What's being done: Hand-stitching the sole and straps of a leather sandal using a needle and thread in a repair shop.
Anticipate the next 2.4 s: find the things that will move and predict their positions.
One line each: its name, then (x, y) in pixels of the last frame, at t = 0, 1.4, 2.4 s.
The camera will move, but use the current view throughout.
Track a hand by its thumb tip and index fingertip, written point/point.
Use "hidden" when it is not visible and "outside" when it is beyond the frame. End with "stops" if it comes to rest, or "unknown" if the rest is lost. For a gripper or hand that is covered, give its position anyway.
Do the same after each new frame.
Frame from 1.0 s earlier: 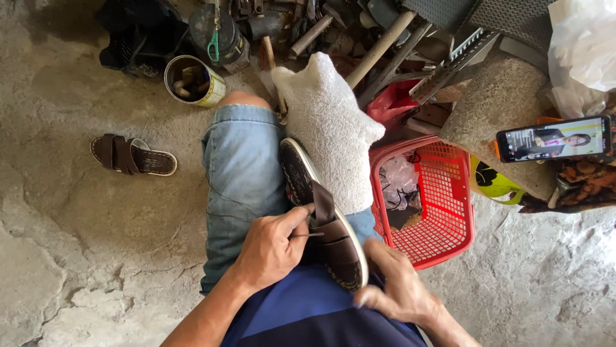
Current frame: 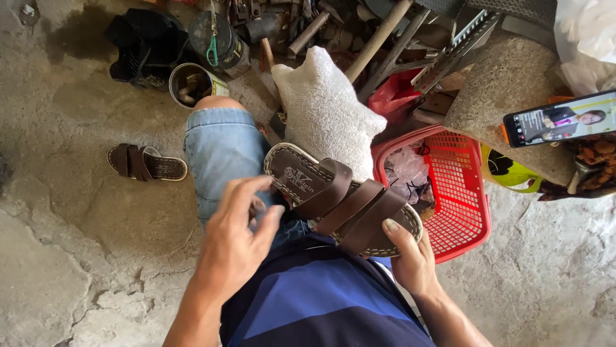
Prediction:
left hand: (283, 211)/(276, 184) (304, 221)/(316, 196) (304, 221)/(316, 198)
right hand: (388, 225)/(373, 208) (390, 223)/(383, 229) (386, 226)/(370, 204)

